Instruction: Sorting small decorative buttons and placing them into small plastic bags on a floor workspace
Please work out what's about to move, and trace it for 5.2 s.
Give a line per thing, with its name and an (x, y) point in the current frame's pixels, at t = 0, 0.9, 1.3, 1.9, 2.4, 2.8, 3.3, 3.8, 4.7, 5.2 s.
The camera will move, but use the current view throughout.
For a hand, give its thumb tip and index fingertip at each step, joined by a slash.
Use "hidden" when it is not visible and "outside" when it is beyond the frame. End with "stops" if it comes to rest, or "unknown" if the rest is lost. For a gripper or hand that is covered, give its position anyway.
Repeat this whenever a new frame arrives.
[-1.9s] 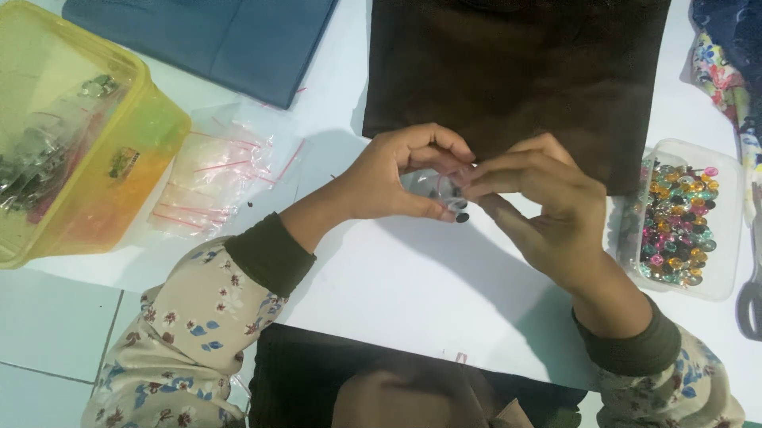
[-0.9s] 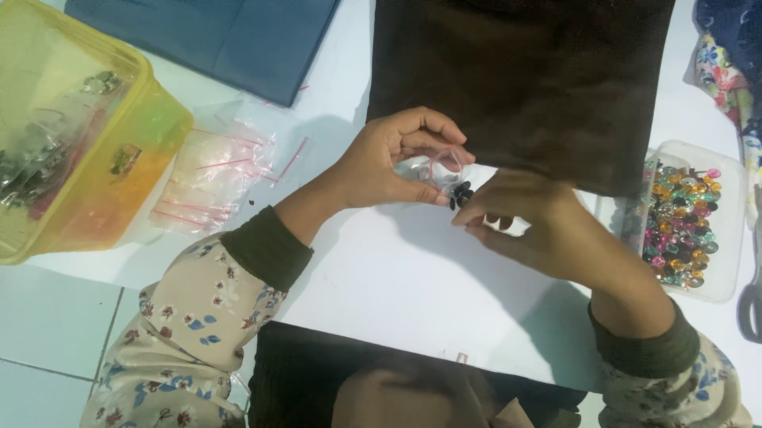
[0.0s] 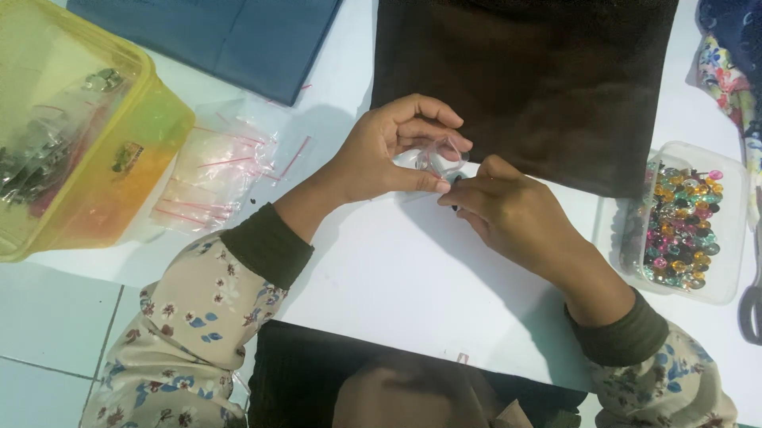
small clear zip bag: (436, 159) (435, 184) (435, 164) (436, 164) (439, 182) (438, 155) (438, 155) (445, 172) (439, 164) (436, 148)
left hand: (450, 193)/(457, 123) (452, 218)/(472, 145) (448, 199)/(461, 125) (448, 197)/(462, 125) (462, 216)/(479, 143) (453, 190)/(458, 118) (453, 190)/(458, 122) (460, 203)/(471, 133) (457, 197)/(466, 126) (452, 182)/(455, 112)
right hand: (465, 209)/(449, 201) (468, 186)/(465, 181) (475, 202)/(467, 194) (469, 218)/(462, 214) (468, 190)/(473, 176) (480, 198)/(477, 187) (478, 206)/(478, 198) (495, 163)/(501, 151) (487, 177)/(494, 166) (465, 182)/(469, 176)

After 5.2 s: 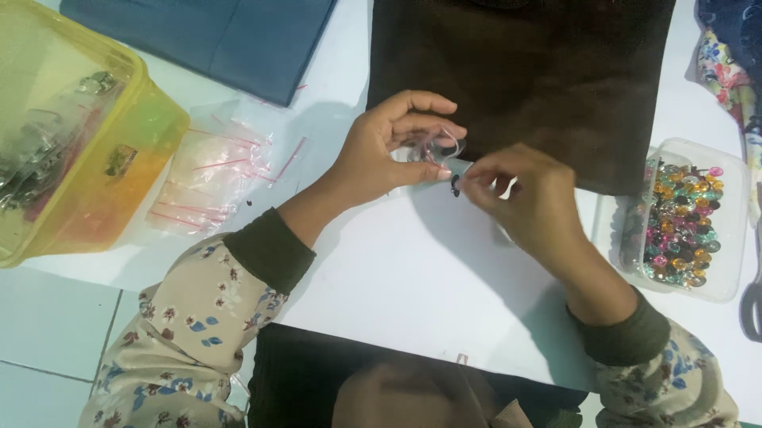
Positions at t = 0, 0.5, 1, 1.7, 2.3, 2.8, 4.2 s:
small clear zip bag: (433, 146) (433, 146) (441, 179) (432, 143) (455, 177) (458, 178) (158, 127)
left hand: (450, 181)/(452, 110) (450, 181)/(452, 110) (463, 209)/(474, 138) (451, 172)/(450, 105) (467, 206)/(481, 126) (457, 153)/(471, 145) (157, 169)/(149, 165)
right hand: (463, 180)/(467, 174) (463, 195)/(470, 187) (469, 171)/(474, 160) (457, 190)/(449, 180) (495, 164)/(469, 158) (467, 169)/(473, 162) (161, 130)/(168, 123)

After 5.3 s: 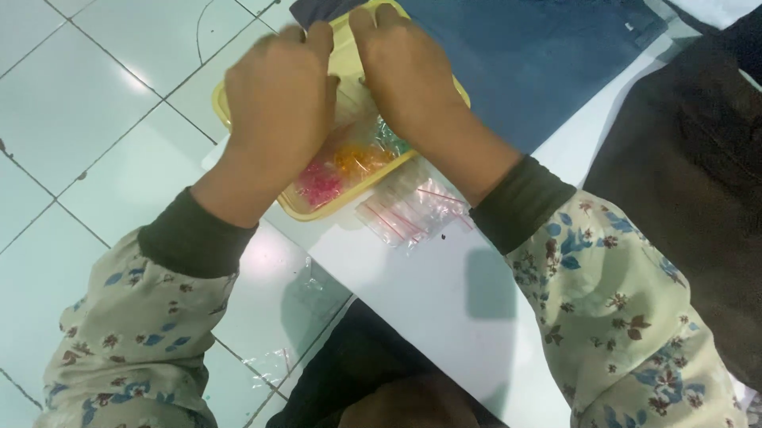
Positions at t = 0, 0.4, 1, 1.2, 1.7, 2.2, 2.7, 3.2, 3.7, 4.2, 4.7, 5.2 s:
smoky grey round button: hidden hidden hidden hidden hidden hidden hidden hidden (625, 326) (605, 302) (626, 310) (618, 309)
smoky grey round button: hidden hidden hidden hidden hidden hidden hidden hidden (651, 346) (624, 313) (637, 320) (641, 322)
left hand: (325, 87)/(310, 58) (334, 119)/(320, 129) (538, 233)/(541, 220) (661, 322)/(689, 307) outside outside outside outside (663, 348)/(695, 342) (633, 319)/(672, 303) (665, 319)/(691, 309) outside
right hand: (385, 58)/(369, 42) (376, 99)/(375, 101) (514, 224)/(513, 204) (659, 315)/(663, 284) outside outside outside outside (686, 363)/(692, 359) (661, 331)/(662, 325) (671, 346)/(681, 333) outside

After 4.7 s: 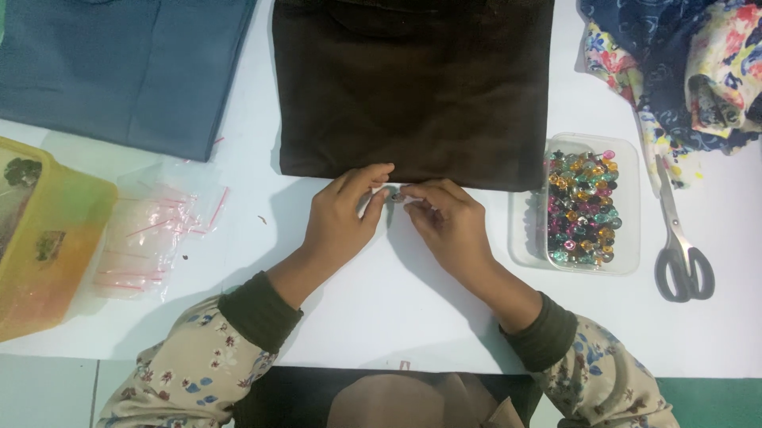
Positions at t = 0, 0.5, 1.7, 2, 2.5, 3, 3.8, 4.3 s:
smoky grey round button: hidden hidden hidden (502, 159) (385, 207) stops
smoky grey round button: hidden hidden (590, 150) (589, 140) (415, 203) (396, 209) stops
left hand: (384, 189)/(389, 168) (517, 205)/(537, 201) (572, 166)/(566, 164) (502, 156)/(497, 165) (380, 211)/(381, 211) (374, 207)/(371, 206) (539, 217)/(545, 216) (567, 194)/(569, 203)
right hand: (410, 205)/(404, 191) (592, 164)/(586, 149) (600, 154)/(606, 153) (604, 144)/(603, 149) (427, 208)/(424, 204) (409, 211)/(409, 208) (615, 180)/(610, 170) (618, 201)/(594, 179)

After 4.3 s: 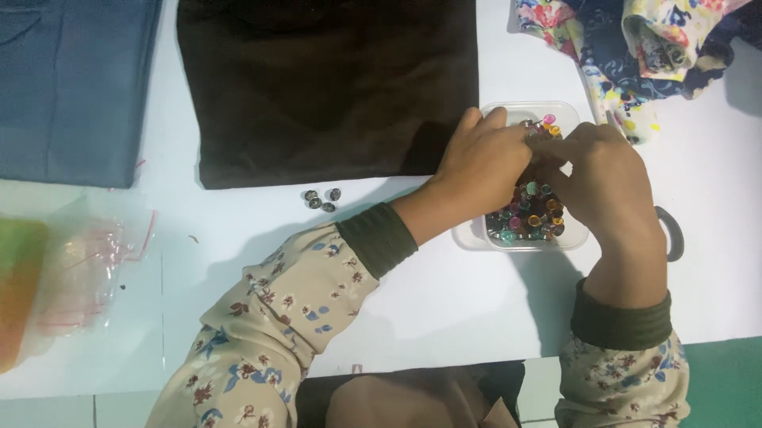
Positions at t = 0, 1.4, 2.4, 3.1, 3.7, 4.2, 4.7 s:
pale green round button: hidden (400, 192) (323, 220) stops
left hand: (503, 167)/(507, 176) (378, 193)/(376, 199) (299, 236)/(300, 239) (488, 172)/(501, 171) (499, 179)/(503, 187) (500, 164)/(506, 179) (485, 158)/(501, 153)
right hand: (556, 168)/(527, 147) (441, 193)/(443, 188) (339, 227)/(343, 225) (555, 179)/(548, 165) (541, 185)/(531, 178) (560, 169)/(558, 165) (523, 174)/(526, 172)

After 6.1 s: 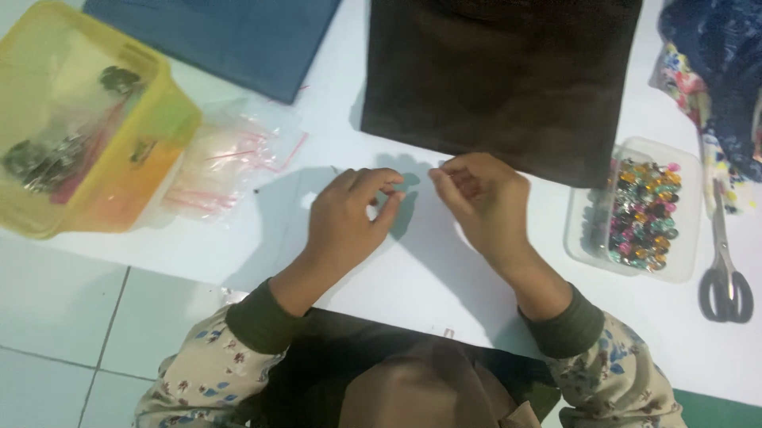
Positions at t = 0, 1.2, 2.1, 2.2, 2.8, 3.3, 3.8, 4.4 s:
small clear zip bag: hidden (222, 167) (458, 125) (463, 131) (451, 159) (429, 177) (444, 157) (433, 125)
left hand: (397, 196)/(398, 181) (212, 152)/(207, 143) (451, 112)/(450, 115) (459, 120)/(449, 123) (468, 181)/(448, 164) (450, 179)/(449, 131) (451, 173)/(445, 118) (447, 151)/(428, 99)
right hand: (432, 173)/(436, 173) (221, 136)/(215, 131) (469, 114)/(471, 91) (470, 122)/(470, 103) (461, 170)/(461, 165) (454, 175)/(454, 172) (465, 159)/(458, 156) (466, 192)/(456, 182)

